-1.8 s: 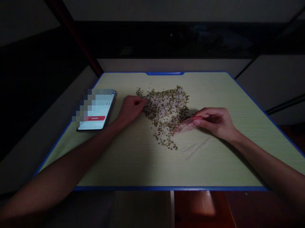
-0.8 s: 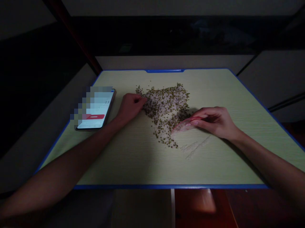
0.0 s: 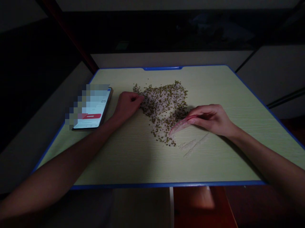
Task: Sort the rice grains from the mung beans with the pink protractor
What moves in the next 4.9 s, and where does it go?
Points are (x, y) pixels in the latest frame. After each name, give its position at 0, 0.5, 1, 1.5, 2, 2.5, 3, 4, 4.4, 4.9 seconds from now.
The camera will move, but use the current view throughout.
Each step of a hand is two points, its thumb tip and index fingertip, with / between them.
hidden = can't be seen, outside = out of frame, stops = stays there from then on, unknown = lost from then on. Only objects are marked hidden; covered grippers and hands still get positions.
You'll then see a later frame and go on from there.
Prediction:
pink transparent protractor: (183, 124) (183, 124) (186, 126) (187, 129) (188, 130) (189, 135) (189, 126) (187, 131) (187, 124) (185, 125)
right hand: (188, 123)/(187, 121) (188, 123)/(187, 122) (189, 125)/(189, 124) (189, 126)/(190, 124) (190, 127)/(191, 125) (192, 131)/(191, 129) (193, 125)/(194, 123) (191, 129)/(192, 128) (191, 124)/(193, 122) (190, 124)/(191, 121)

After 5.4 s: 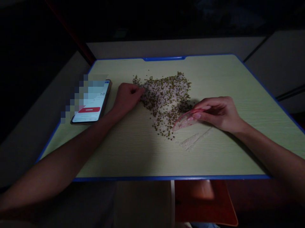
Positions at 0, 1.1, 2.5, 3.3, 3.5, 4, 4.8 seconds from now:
pink transparent protractor: (188, 119) (187, 119) (186, 121) (186, 123) (184, 123) (183, 124) (183, 128)
right hand: (192, 117)/(192, 116) (192, 118)/(193, 117) (191, 120)/(190, 117) (191, 121)/(191, 121) (190, 122)/(190, 121) (189, 123)/(189, 121) (189, 124)/(189, 124)

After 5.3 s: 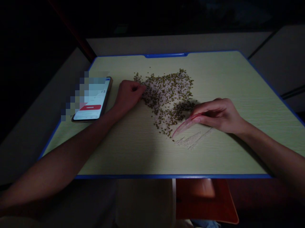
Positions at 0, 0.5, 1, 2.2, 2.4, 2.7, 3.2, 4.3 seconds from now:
pink transparent protractor: (185, 125) (185, 127) (187, 130) (184, 122) (183, 128) (187, 117) (188, 116) (191, 111)
right hand: (192, 122)/(191, 121) (191, 123)/(190, 122) (193, 125)/(192, 125) (191, 122)/(191, 121) (190, 125)/(190, 123) (192, 117)/(192, 115) (193, 116)/(193, 114) (196, 110)/(197, 108)

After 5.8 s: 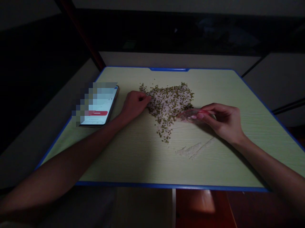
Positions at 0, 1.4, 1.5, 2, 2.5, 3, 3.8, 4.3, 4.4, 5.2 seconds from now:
pink transparent protractor: (192, 115) (191, 120) (190, 120) (188, 123) (190, 120) (190, 118) (188, 117) (188, 119) stops
right hand: (196, 118)/(197, 116) (195, 119)/(195, 118) (195, 119)/(195, 118) (195, 121)/(195, 120) (195, 120)/(195, 118) (195, 119)/(195, 118) (193, 118)/(193, 117) (193, 119)/(192, 118) stops

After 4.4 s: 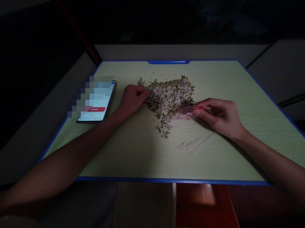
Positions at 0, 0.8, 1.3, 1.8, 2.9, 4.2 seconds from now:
pink transparent protractor: (187, 113) (187, 115) (188, 119) (189, 119) (187, 118) (187, 117)
left hand: (148, 91)/(142, 101) (148, 92)/(142, 101) (149, 92)/(142, 101) (149, 92)/(142, 101) (149, 91)/(142, 101) (140, 87)/(135, 97)

